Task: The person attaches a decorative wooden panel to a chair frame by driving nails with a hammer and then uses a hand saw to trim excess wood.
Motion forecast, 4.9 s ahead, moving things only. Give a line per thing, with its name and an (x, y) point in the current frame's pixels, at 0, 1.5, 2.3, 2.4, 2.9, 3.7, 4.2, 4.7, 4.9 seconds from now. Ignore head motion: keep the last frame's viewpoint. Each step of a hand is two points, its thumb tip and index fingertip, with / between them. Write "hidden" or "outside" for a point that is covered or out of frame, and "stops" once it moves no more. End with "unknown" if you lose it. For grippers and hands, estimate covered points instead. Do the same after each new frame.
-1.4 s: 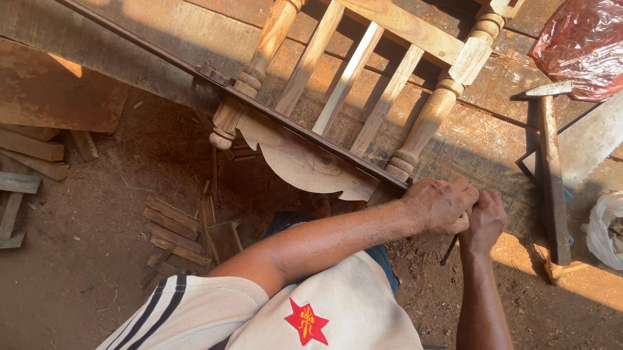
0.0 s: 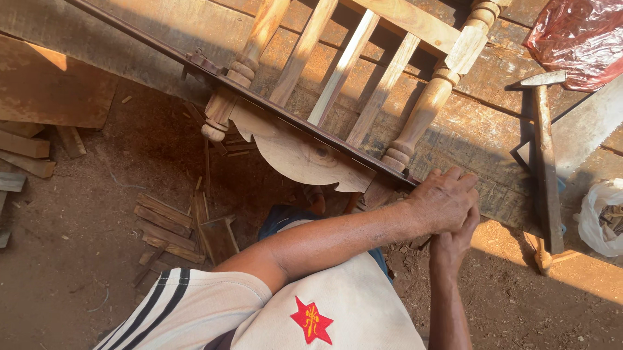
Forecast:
long metal bar clamp: (280, 113) (280, 116) (282, 117) (278, 116) (274, 117) (266, 105) (271, 106) (275, 102) (273, 97)
left hand: (462, 208)/(459, 199) (466, 206)/(461, 201) (462, 215)/(457, 207) (460, 215)/(456, 206) (460, 210)/(458, 204) (465, 200)/(465, 198) (456, 182)/(455, 178) (462, 183)/(464, 171) (461, 178)/(463, 170)
right hand: (443, 210)/(464, 205) (436, 250)/(449, 245) (498, 167)/(496, 167) (497, 167)/(490, 168) (443, 226)/(459, 216) (451, 232)/(452, 223) (442, 226)/(442, 231) (480, 182)/(467, 206) (477, 168)/(468, 183)

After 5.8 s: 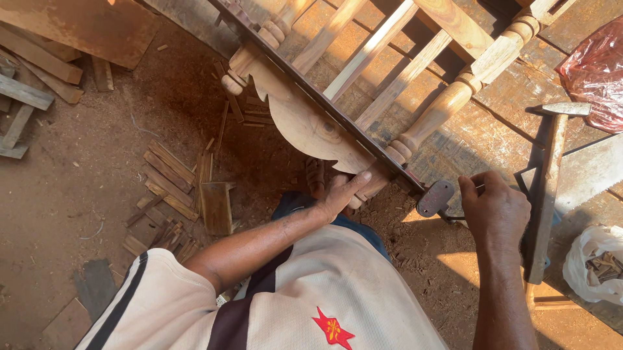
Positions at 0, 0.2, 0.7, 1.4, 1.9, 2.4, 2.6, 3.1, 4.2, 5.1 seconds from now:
long metal bar clamp: (294, 75) (295, 79) (289, 82) (283, 80) (277, 78) (290, 79) (291, 81) (267, 77) (304, 91) (286, 90)
left hand: (365, 175)/(365, 183) (364, 178)/(365, 181) (363, 183)/(363, 188) (361, 170)/(367, 190) (390, 200)/(389, 190) (459, 198)/(459, 194) (467, 193)/(460, 197) (478, 187)/(484, 179) (482, 188)/(474, 187) (241, 95)/(220, 72)
right hand: (462, 178)/(473, 183) (464, 174)/(476, 180) (488, 139)/(516, 131) (487, 181)/(483, 171) (458, 207)/(459, 210) (424, 220)/(449, 222) (429, 233)/(449, 221) (460, 234)/(460, 230) (480, 223)/(458, 224) (381, 216)/(393, 218)

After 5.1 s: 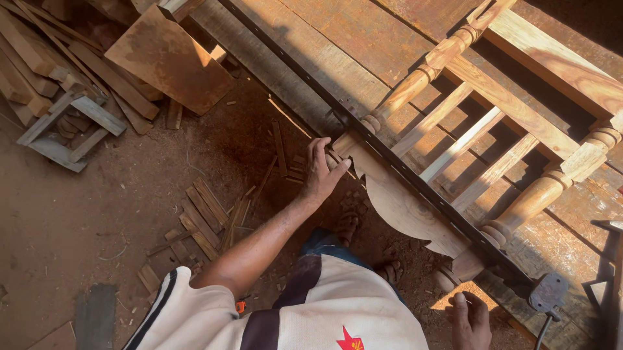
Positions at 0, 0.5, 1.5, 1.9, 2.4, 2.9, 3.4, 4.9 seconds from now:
wooden-handled hammer: (616, 277) (616, 277) outside outside (462, 347) (456, 343) outside outside
left hand: (350, 164)/(333, 141) (356, 150)/(347, 146) (364, 162)/(345, 140) (360, 163)/(341, 152) (357, 166)/(337, 149) (353, 159)/(339, 151) (346, 141)/(334, 135) (388, 283)/(382, 271)

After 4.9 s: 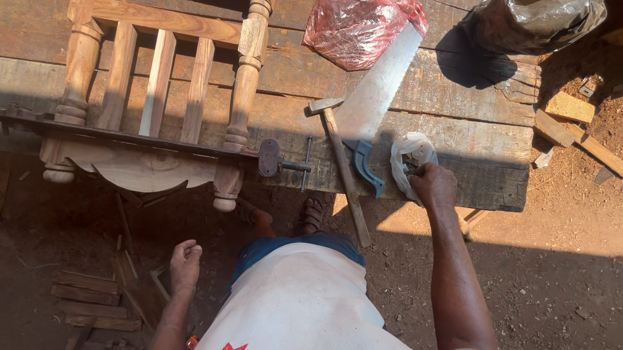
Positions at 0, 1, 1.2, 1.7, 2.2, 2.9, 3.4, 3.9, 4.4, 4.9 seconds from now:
wooden-handled hammer: (342, 160) (342, 160) (342, 160) (342, 160) (342, 160) (342, 160) (342, 160) (337, 168) (324, 187) (260, 235)
handful of small nails: hidden (437, 159) (372, 188) (316, 185) (310, 191) hidden hidden hidden hidden hidden
small nail: hidden hidden hidden hidden hidden (310, 203) (296, 224) (194, 177) (194, 182) (195, 186)
left hand: (198, 246)/(193, 240) (309, 171)/(326, 170) (340, 156)/(376, 160) (303, 156)/(340, 153) (300, 162)/(334, 156) (303, 203)/(311, 211) (291, 221)/(294, 223) (190, 180)/(191, 174) (190, 182)/(193, 177) (190, 186)/(194, 180)
right hand: (408, 178)/(416, 174) (429, 165)/(432, 160) (380, 187)/(380, 182) (344, 189)/(340, 180) (321, 196)/(326, 192) (309, 206)/(308, 201) (295, 237)/(291, 228) (338, 211)/(355, 191) (302, 243)/(311, 229) (248, 288)/(261, 278)

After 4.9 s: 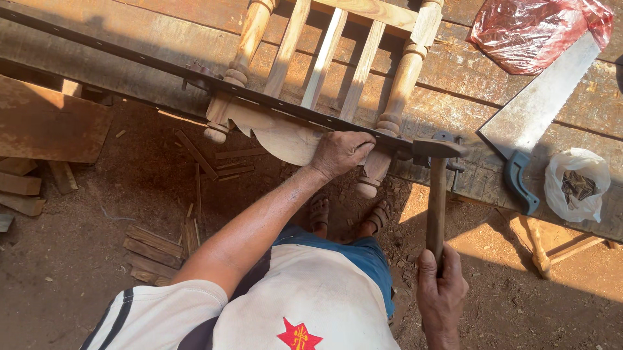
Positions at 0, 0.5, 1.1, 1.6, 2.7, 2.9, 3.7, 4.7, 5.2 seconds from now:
wooden-handled hammer: (437, 204) (413, 197) (407, 191) (428, 191) (410, 190) (428, 206) (439, 197) (415, 193) (393, 194)
right hand: (426, 252)/(430, 247) (410, 250)/(423, 224) (411, 243)/(420, 216) (414, 247)/(430, 221) (406, 247)/(416, 220) (413, 249)/(429, 229) (414, 252)/(430, 233) (405, 247)/(422, 226) (398, 243)/(412, 219)

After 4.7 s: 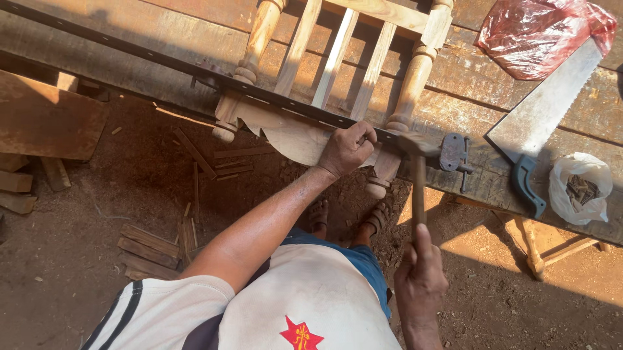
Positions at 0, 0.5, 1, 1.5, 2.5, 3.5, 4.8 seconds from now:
wooden-handled hammer: (419, 194) (396, 197) (451, 238) (412, 225) (429, 241) (419, 234) (410, 209)
handful of small nails: hidden hidden (355, 191) (377, 220) hidden hidden hidden
small nail: hidden hidden hidden hidden (397, 233) (380, 151) (379, 161)
left hand: (368, 140)/(370, 137) (365, 140)/(367, 137) (353, 160)/(381, 168) (357, 174)/(416, 198) (391, 231)/(396, 235) (377, 150)/(379, 147) (380, 165)/(379, 158)
right hand: (409, 248)/(426, 227) (401, 244)/(415, 221) (416, 242)/(423, 243) (388, 230)/(390, 225) (402, 236)/(402, 232) (413, 249)/(422, 234) (408, 245)/(419, 218)

